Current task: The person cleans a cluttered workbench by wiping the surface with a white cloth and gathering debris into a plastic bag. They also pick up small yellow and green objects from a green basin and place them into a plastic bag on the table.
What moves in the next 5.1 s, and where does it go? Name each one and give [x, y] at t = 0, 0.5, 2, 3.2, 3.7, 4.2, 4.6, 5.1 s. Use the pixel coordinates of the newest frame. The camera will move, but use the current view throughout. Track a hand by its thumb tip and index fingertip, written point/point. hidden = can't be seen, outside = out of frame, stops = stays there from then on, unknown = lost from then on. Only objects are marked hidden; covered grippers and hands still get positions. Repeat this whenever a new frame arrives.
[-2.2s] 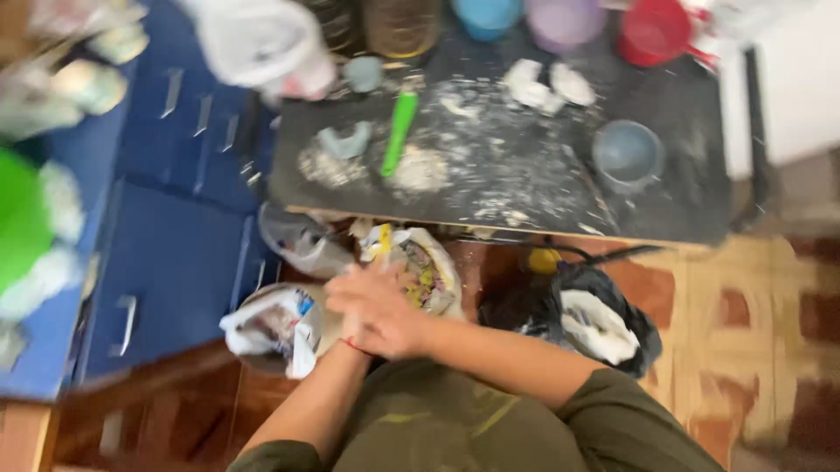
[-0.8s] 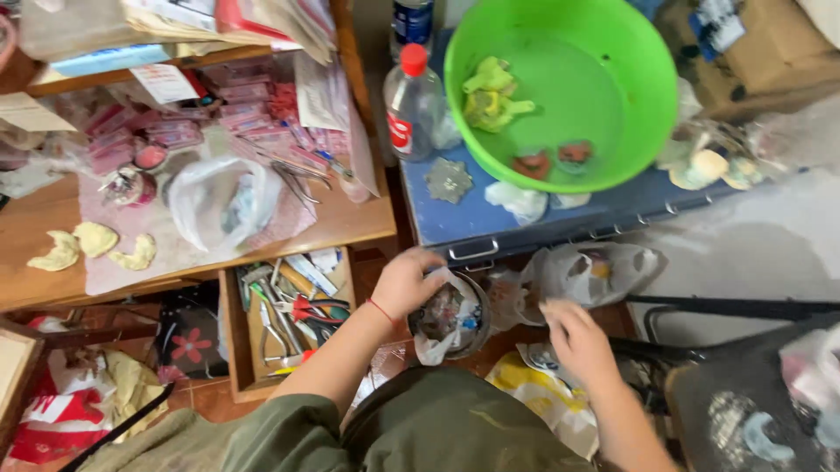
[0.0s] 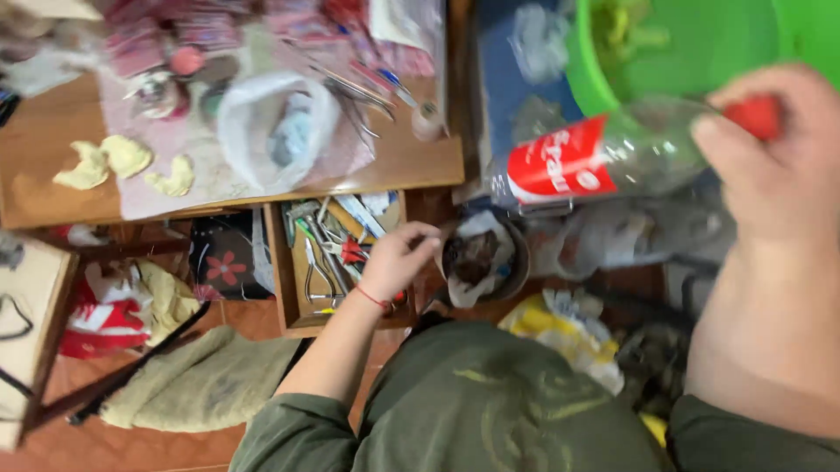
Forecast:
clear plastic bottle with red cap and label: [617, 151] [649, 455] [560, 391] stops
clear plastic bag: [541, 42] [541, 42] [541, 42] [535, 49] [565, 181] [700, 351] outside outside
left hand: [438, 241]/[441, 235] [538, 313]/[537, 307] [505, 307]/[509, 288] [522, 49]/[518, 50] [539, 189]/[531, 170] [646, 298]/[644, 295] outside outside
right hand: [703, 122]/[721, 105] outside [539, 231]/[536, 212] [611, 124]/[618, 98] [651, 204]/[628, 165] [727, 393]/[736, 388] outside outside

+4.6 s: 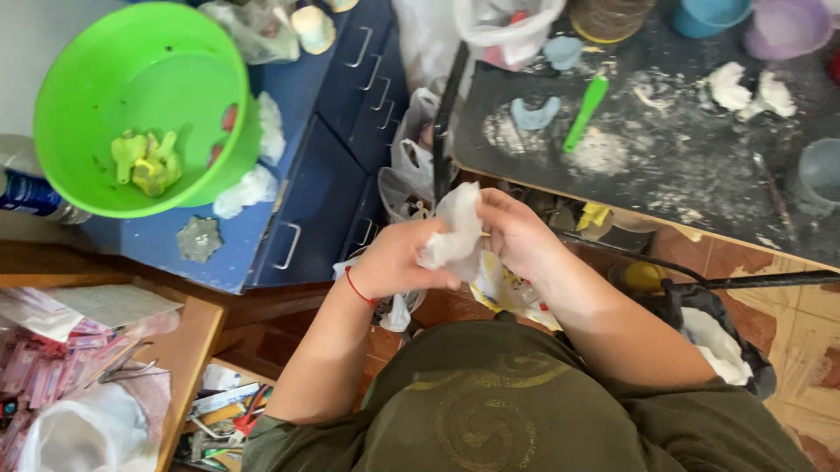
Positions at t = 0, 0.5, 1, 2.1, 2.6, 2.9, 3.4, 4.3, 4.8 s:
clear plastic bag: [455, 233] [581, 225] [603, 160] outside outside outside outside outside [801, 130]
gray mixing bowl: [822, 174] [822, 174] [822, 174] [822, 174] [804, 174] [718, 131] [671, 105] [697, 100] [697, 100]
left hand: [469, 283]/[445, 246] [500, 182]/[504, 184] [575, 189]/[572, 170] [675, 272]/[698, 244] [800, 154]/[798, 152] [723, 125]/[714, 113] [674, 95]/[646, 86] outside [577, 209]/[582, 192]
right hand: [477, 207]/[476, 205] [657, 220]/[677, 207] [634, 262]/[662, 267] outside outside outside [821, 143]/outside outside [827, 38]/[826, 45]

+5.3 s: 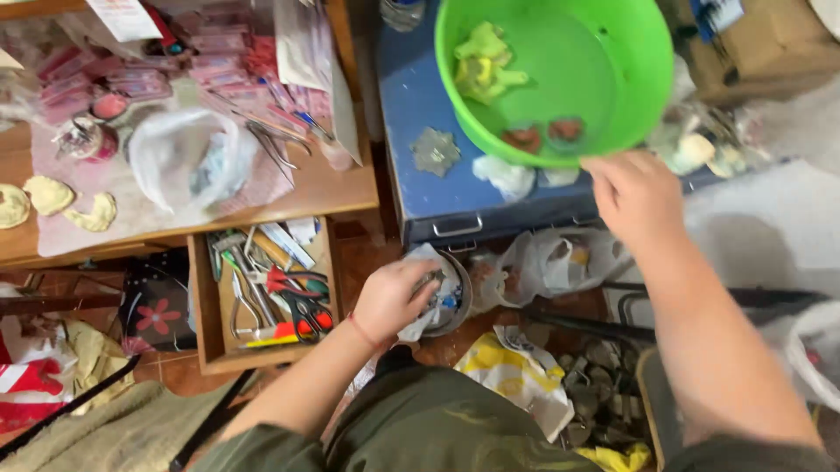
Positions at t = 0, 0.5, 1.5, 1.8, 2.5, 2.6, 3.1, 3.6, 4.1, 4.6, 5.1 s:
yellow U-shaped dental impression with green handle: [488, 80] [488, 80] [475, 75] [474, 71] [518, 65] [524, 75] [579, 54] [621, 5] [584, 72] [617, 8] [580, 72]
yellow rounded dental impression: [474, 75] [474, 75] [474, 75] [474, 75] [474, 75] [474, 75] [520, 41] [522, 20] [521, 24] [507, 50] [511, 71]
left hand: [437, 284]/[439, 267] [369, 285]/[374, 274] [367, 281]/[372, 273] [367, 283]/[374, 276] [437, 111]/[466, 67] [474, 71]/[521, 5] [515, 65]/[511, 54] [533, 30]/[517, 31] [527, 41]/[508, 23] [509, 73]/[496, 42] [510, 87]/[501, 55]
right hand: [600, 172]/[581, 165] [516, 77]/[474, 55] [496, 111]/[481, 94] [476, 85]/[480, 69] [560, 47]/[523, 56] [567, 48]/[528, 61] [627, 39]/[597, 29] [671, 28]/outside [645, 40]/[643, 71] [662, 53]/[655, 16] [627, 83]/[620, 84]

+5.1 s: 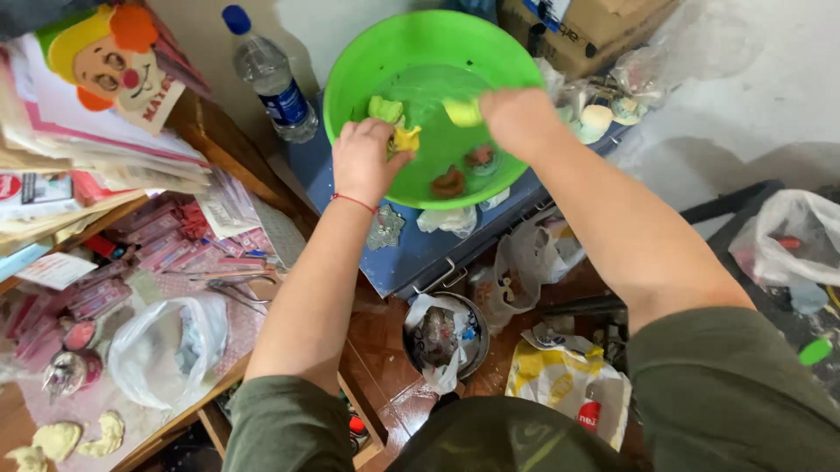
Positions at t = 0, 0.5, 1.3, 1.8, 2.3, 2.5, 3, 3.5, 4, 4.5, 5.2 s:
yellow U-shaped dental impression with green handle: [463, 111] [519, 70] outside outside hidden hidden hidden hidden hidden hidden outside
yellow rounded dental impression: [406, 139] [400, 142] [545, 201] [669, 252] [614, 237] [544, 186] [451, 130] [448, 78] [451, 58] [445, 99] outside
left hand: [411, 155]/[390, 133] [409, 158]/[391, 140] [601, 115]/[596, 103] [712, 282]/[703, 253] [630, 255]/[616, 242] [555, 221]/[540, 190] [429, 138]/[405, 112] [415, 307]/[414, 269] [403, 326]/[392, 295] [408, 336]/[395, 303] unknown
right hand: [504, 106]/[498, 111] [547, 98]/[541, 104] outside outside [752, 261]/[712, 234] [580, 212]/[546, 185] [454, 149]/[439, 114] [462, 97]/[450, 82] [474, 76]/[464, 50] [467, 109]/[455, 103] outside

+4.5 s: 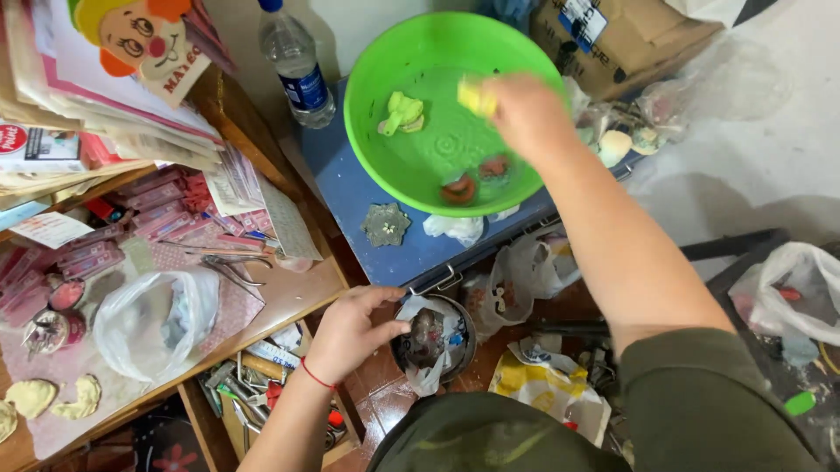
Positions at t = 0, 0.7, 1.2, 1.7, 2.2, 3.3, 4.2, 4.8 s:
yellow rounded dental impression: [476, 97] outside outside outside stops
clear plastic bag: hidden hidden hidden hidden hidden hidden [484, 247] [729, 401]
right hand: [498, 110]/[487, 103] outside outside outside [627, 354]/[616, 333] [413, 108]/[407, 105] [488, 257]/[506, 248] [672, 464]/[706, 368]

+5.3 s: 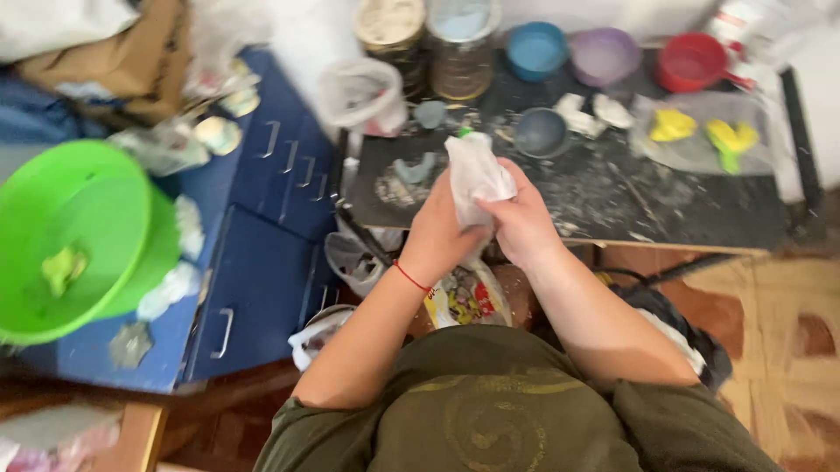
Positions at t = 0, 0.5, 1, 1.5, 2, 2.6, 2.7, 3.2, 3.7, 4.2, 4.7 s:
clear plastic bag: [476, 177] [613, 204] [700, 258] [720, 203] [754, 198] [710, 211] [713, 212] hidden hidden hidden hidden
left hand: [490, 229]/[461, 163] [534, 189]/[533, 186] [650, 260]/[666, 209] [653, 215]/[656, 203] [679, 206]/[709, 187] [685, 251]/[703, 195] [689, 240]/[701, 197] [386, 240]/[372, 224] [150, 419]/[136, 418] outside/[134, 467] [146, 457]/[145, 450]
right hand: [475, 198]/[488, 165] [663, 243]/[696, 228] [752, 280]/[782, 287] [772, 230]/[788, 207] outside [710, 226]/[734, 192] [716, 220]/[737, 186] [508, 108]/[487, 96] [97, 257]/[90, 262] [87, 262]/[78, 262] [90, 266]/[75, 268]

